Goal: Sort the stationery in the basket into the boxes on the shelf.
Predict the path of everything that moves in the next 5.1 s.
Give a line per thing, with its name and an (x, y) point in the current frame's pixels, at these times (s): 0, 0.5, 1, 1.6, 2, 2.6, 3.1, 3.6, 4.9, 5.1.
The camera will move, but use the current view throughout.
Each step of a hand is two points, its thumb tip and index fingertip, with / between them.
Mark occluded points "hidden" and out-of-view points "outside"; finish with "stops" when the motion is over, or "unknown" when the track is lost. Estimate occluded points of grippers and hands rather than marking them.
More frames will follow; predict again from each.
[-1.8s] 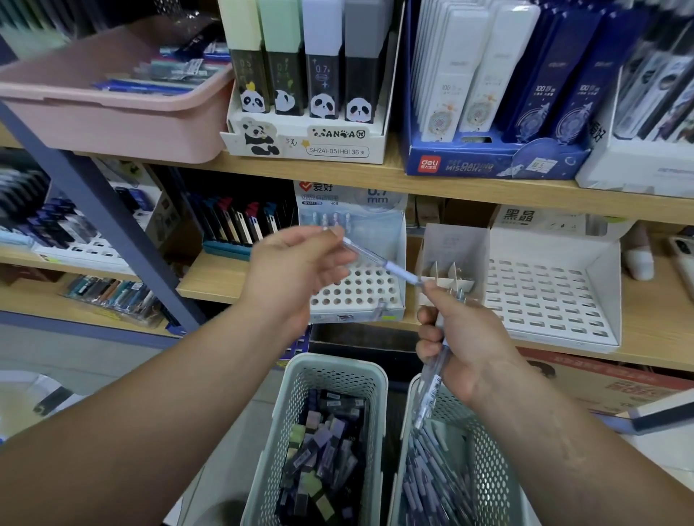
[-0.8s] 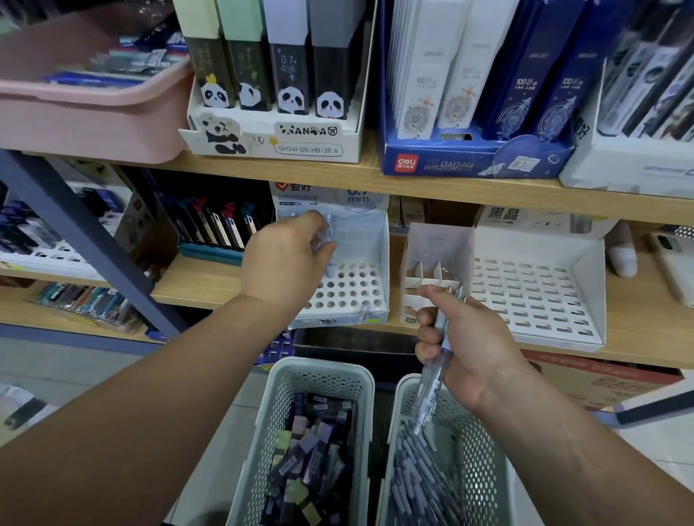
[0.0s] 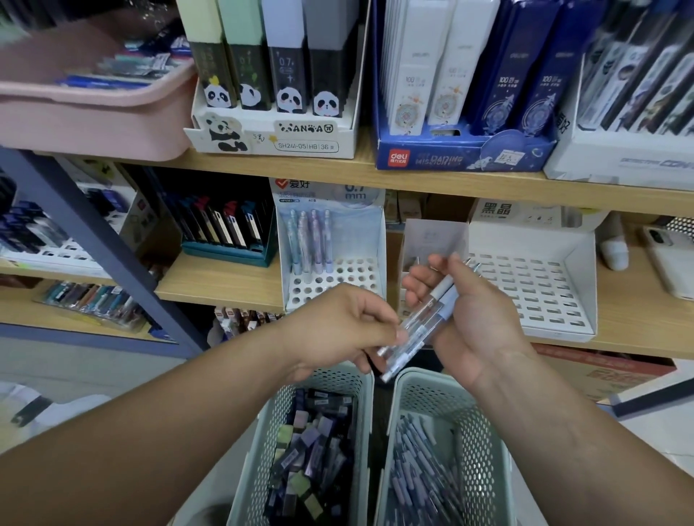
white mechanical pencil: (421, 314) (378, 294) (271, 271) (291, 267) (298, 264) (274, 249) stops
pale teal mechanical pencil: hidden (393, 337) (380, 347) (389, 340) (396, 333) (381, 320) (329, 290) (264, 261) (281, 254) (282, 255)
light blue mechanical pencil: hidden (408, 353) (404, 361) (409, 360) (410, 349) (396, 329) (417, 376) (417, 383) (416, 356) (398, 342)
left hand: (403, 339)/(399, 340) (356, 306)/(355, 295) (265, 245)/(273, 251) (303, 250)/(293, 257) (311, 249)/(289, 268) (381, 335)/(371, 346) (323, 277)/(325, 276) (255, 229)/(261, 225) (284, 239)/(288, 218) (288, 242)/(290, 215)
right hand: (446, 257)/(421, 261) (422, 266)/(408, 281) (409, 272)/(384, 291) (417, 271)/(391, 288) (431, 267)/(405, 287) (432, 254)/(400, 272) (381, 276)/(387, 286) (381, 275)/(372, 291) (398, 278)/(376, 293) (413, 270)/(384, 283)

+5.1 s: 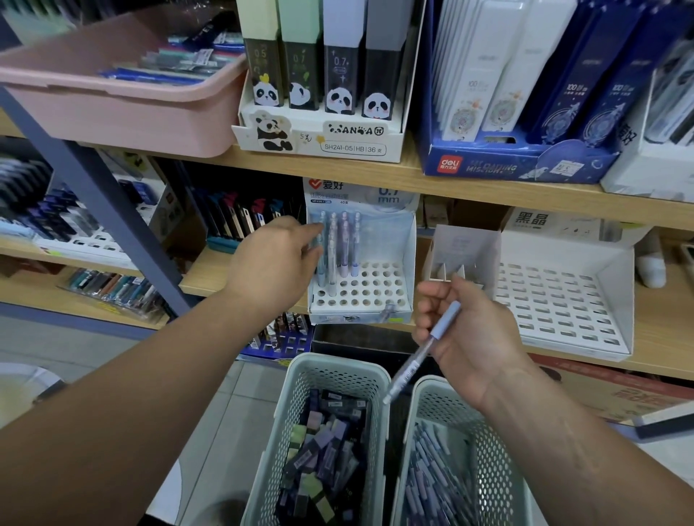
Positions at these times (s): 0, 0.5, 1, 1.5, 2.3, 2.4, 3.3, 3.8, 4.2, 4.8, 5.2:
light blue mechanical pencil: (424, 350) (419, 325) (410, 282) (369, 275) (347, 254) (347, 255) (346, 244) (343, 251) (343, 251) hidden hidden
large bunch of pastel mechanical pencils: (435, 477) (435, 477) (435, 477) (435, 477) (435, 477) (435, 477) (435, 477) (435, 477) (435, 477) (424, 482) (421, 480)
left hand: (318, 243)/(321, 216) (316, 246)/(313, 212) (351, 272)/(352, 301) (347, 248)/(347, 252) (345, 238)/(350, 224) (346, 242)/(351, 224) (353, 253)/(355, 221) (397, 454)/(381, 441) (400, 471)/(376, 462) (404, 490)/(382, 464) (404, 489)/(381, 462)
right hand: (446, 278)/(417, 290) (470, 272)/(434, 283) (471, 256)/(435, 266) (394, 302)/(396, 291) (401, 288)/(403, 280) (400, 289)/(401, 282) (402, 301)/(404, 289) (487, 448)/(493, 461) (436, 502)/(456, 486) (404, 506)/(445, 468) (403, 511)/(433, 474)

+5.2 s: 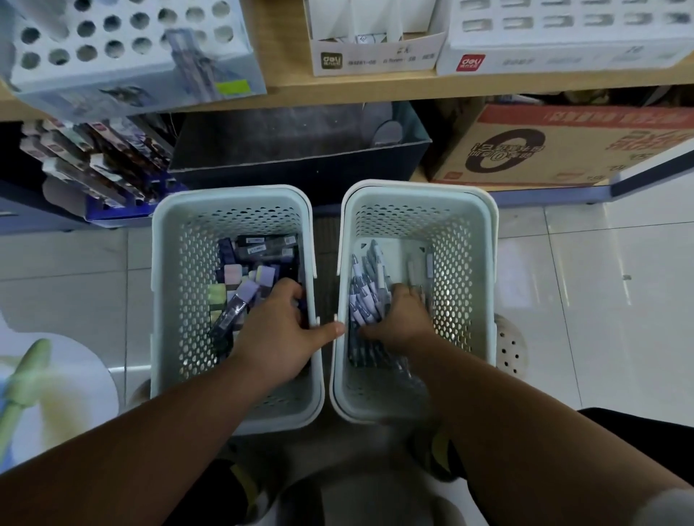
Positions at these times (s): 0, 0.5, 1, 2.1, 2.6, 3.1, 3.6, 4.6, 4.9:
large bunch of pastel mechanical pencils: (372, 304) (372, 309) (372, 310) (383, 306) (423, 314) hidden hidden outside outside
left hand: (345, 325)/(312, 305) (343, 326)/(316, 304) (341, 326)/(315, 301) (341, 325)/(314, 302) (367, 309)/(343, 304) (444, 422)/(361, 380) unknown
right hand: (358, 333)/(389, 290) (358, 338)/(374, 310) (350, 331)/(364, 303) (363, 314)/(378, 300) (393, 322)/(391, 290) (322, 218)/(361, 126) outside (144, 4)/outside outside

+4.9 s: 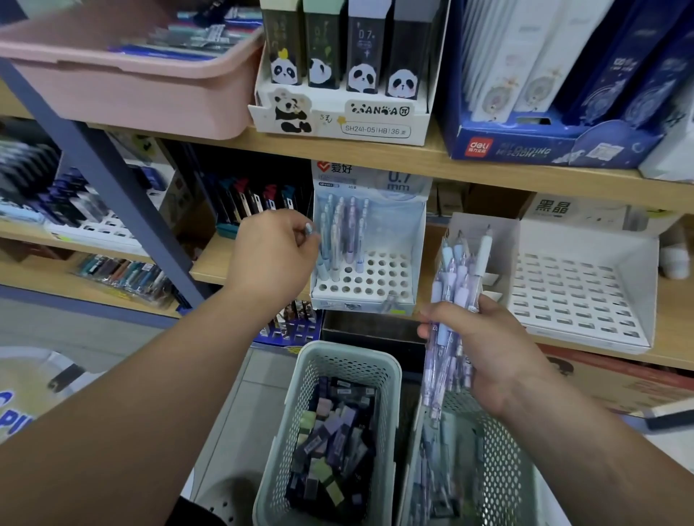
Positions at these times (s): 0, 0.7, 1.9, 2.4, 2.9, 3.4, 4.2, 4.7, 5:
large bunch of pastel mechanical pencils: (452, 314) (456, 317) (476, 318) (486, 313) (493, 314) (475, 323) (483, 322) (488, 320) (483, 324)
pale teal mechanical pencil: (318, 255) (321, 241) (327, 252) (327, 252) (327, 252) hidden hidden hidden hidden
lilac mechanical pencil: hidden hidden (438, 338) (437, 316) (402, 296) (342, 239) (351, 243) (352, 245) (355, 231)
left hand: (308, 230)/(303, 242) (316, 238)/(312, 232) (438, 354)/(434, 346) (421, 335)/(426, 349) (368, 294)/(369, 288) (332, 216)/(327, 220) (345, 227)/(339, 222) (348, 234)/(341, 218) (357, 234)/(346, 203)
right hand: (417, 309)/(428, 298) (420, 316)/(429, 297) (440, 305)/(451, 292) (452, 290)/(464, 276) (455, 296)/(466, 284) (439, 309)/(452, 295) (448, 304)/(459, 290) (453, 305)/(463, 291) (447, 310)/(455, 292)

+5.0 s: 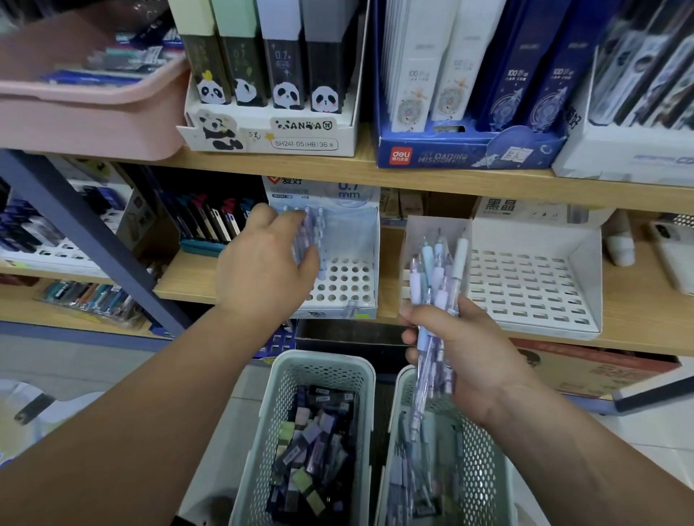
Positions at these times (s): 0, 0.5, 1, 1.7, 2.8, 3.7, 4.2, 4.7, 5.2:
large bunch of pastel mechanical pencils: (433, 323) (407, 351) (416, 338) (416, 338) (435, 331) (405, 345) (412, 334) (443, 331) (449, 323)
lilac mechanical pencil: (306, 241) (306, 258) hidden hidden hidden hidden hidden hidden hidden
lilac mechanical pencil: hidden (382, 332) (343, 301) (361, 342) (296, 259) (304, 265) hidden hidden hidden
lilac mechanical pencil: hidden hidden hidden hidden hidden (408, 343) (397, 353) (378, 297) (368, 300)
left hand: (310, 243)/(298, 213) (382, 314)/(375, 325) (312, 272)/(315, 273) (374, 344)/(385, 332) (297, 257)/(289, 246) (408, 322)/(386, 329) (377, 288)/(376, 295) (328, 259)/(331, 264) (319, 270)/(310, 277)
right hand: (397, 311)/(407, 293) (364, 355)/(369, 325) (377, 345)/(385, 317) (376, 342)/(386, 324) (395, 331)/(404, 314) (361, 366)/(370, 324) (365, 334)/(373, 316) (402, 305)/(407, 297) (410, 301)/(427, 288)

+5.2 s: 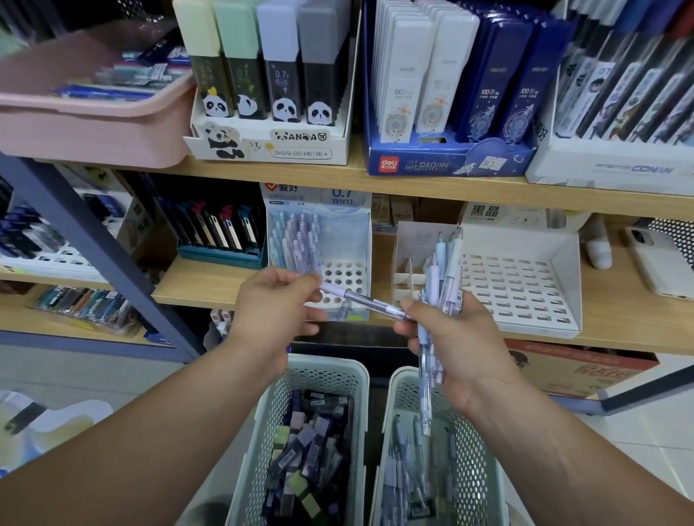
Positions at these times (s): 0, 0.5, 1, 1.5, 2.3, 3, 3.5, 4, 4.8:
large bunch of pastel mechanical pencils: (437, 320) (421, 326) (430, 322) (429, 323) (421, 326) (392, 342) (390, 341) (391, 342) (437, 322)
lilac mechanical pencil: (361, 299) (382, 332) (291, 272) (286, 273) (289, 265) hidden hidden hidden hidden
lilac mechanical pencil: hidden hidden hidden hidden hidden hidden (371, 317) (356, 307) (363, 293)
left hand: (314, 272)/(306, 278) (373, 342)/(381, 319) (284, 259)/(280, 257) (279, 263)/(273, 266) (302, 268)/(290, 245) (360, 291)/(360, 292) (371, 301)/(361, 312) (339, 274)/(344, 284) (326, 290)/(316, 282)
right hand: (401, 300)/(417, 288) (382, 313)/(398, 303) (396, 307)/(411, 300) (394, 310)/(405, 305) (383, 316)/(396, 307) (359, 323)/(356, 316) (357, 320)/(356, 309) (354, 330)/(354, 318) (402, 300)/(413, 287)

